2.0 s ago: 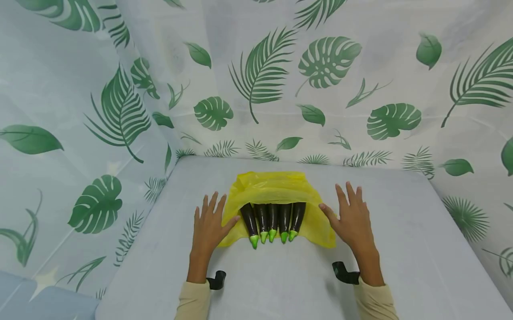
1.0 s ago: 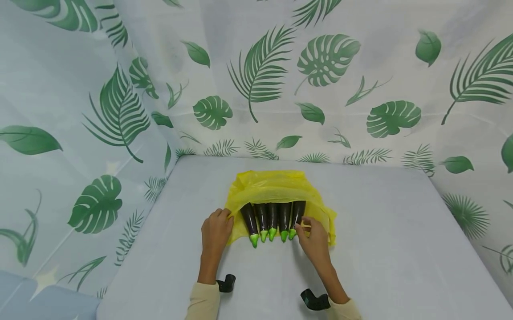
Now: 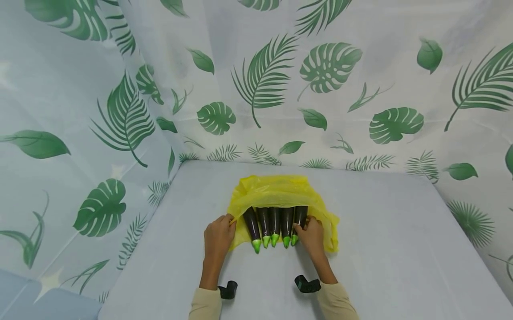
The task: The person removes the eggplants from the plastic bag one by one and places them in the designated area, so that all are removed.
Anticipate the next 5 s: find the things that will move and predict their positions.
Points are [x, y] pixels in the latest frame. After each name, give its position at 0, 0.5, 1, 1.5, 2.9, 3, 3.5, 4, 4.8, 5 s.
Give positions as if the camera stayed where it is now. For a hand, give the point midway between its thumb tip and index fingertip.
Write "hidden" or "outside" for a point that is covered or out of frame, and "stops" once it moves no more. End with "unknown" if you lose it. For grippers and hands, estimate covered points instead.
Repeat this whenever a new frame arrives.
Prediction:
dark purple eggplant with green stem: [300, 222] [300, 221] [300, 223] [301, 228] [345, 220] [351, 219] [361, 221] [354, 222] stops
right hand: [309, 220] [310, 220] [311, 222] [312, 228] [357, 223] [363, 222] [372, 223] stops

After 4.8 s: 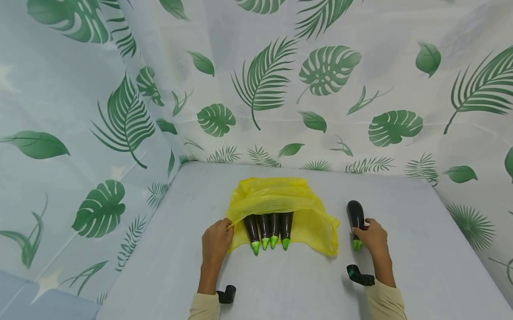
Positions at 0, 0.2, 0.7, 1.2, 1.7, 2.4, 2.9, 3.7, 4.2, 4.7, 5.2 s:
right hand: [369, 224] [369, 223] [372, 223] [372, 215] [361, 199] [310, 213] [299, 225] [297, 220] stops

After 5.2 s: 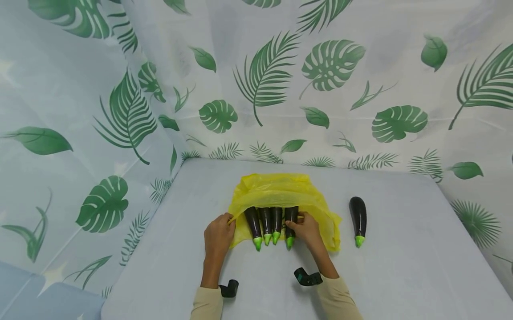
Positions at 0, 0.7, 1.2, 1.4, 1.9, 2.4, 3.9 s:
dark purple eggplant with green stem: [291, 223] [290, 226] [291, 231] [293, 233] [296, 234] [328, 219] [378, 217]
right hand: [302, 217] [301, 221] [302, 227] [303, 231] [306, 231] [339, 217] [389, 219]

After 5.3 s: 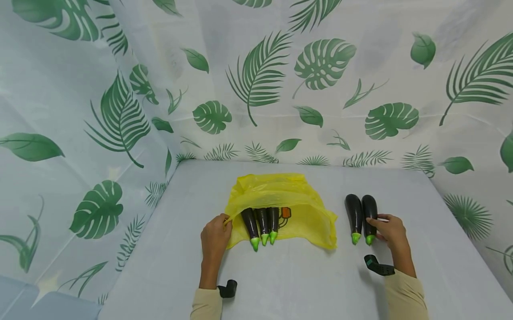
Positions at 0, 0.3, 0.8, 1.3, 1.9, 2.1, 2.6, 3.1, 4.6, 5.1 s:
right hand: [381, 218] [382, 218] [381, 218] [384, 217] [383, 200] [375, 196] [335, 198] [304, 221] [287, 214] [285, 213]

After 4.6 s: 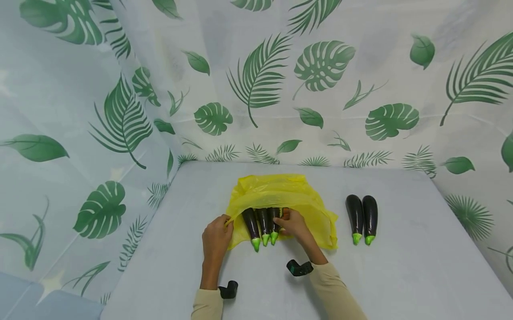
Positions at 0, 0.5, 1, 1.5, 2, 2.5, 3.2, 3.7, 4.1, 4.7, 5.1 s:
dark purple eggplant with green stem: [275, 221] [275, 222] [274, 222] [274, 222] [275, 222] [277, 223] [281, 226] [283, 230] [284, 233] [291, 235] [306, 225]
right hand: [288, 214] [285, 214] [282, 216] [283, 215] [286, 215] [287, 215] [291, 220] [293, 227] [294, 231] [300, 233] [316, 223]

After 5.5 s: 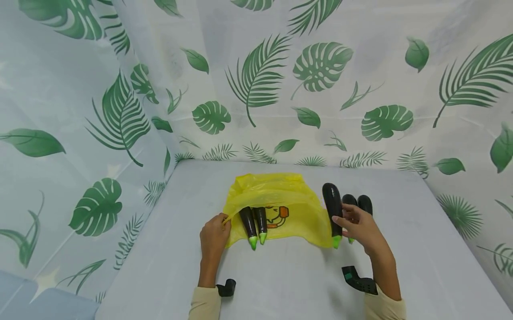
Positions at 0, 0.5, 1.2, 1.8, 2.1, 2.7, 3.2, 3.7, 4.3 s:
dark purple eggplant with green stem: [334, 212] [370, 212] [381, 218] stops
right hand: [344, 211] [381, 211] [392, 218] [393, 220] [390, 219] [389, 218] [391, 218] [391, 218] [396, 217]

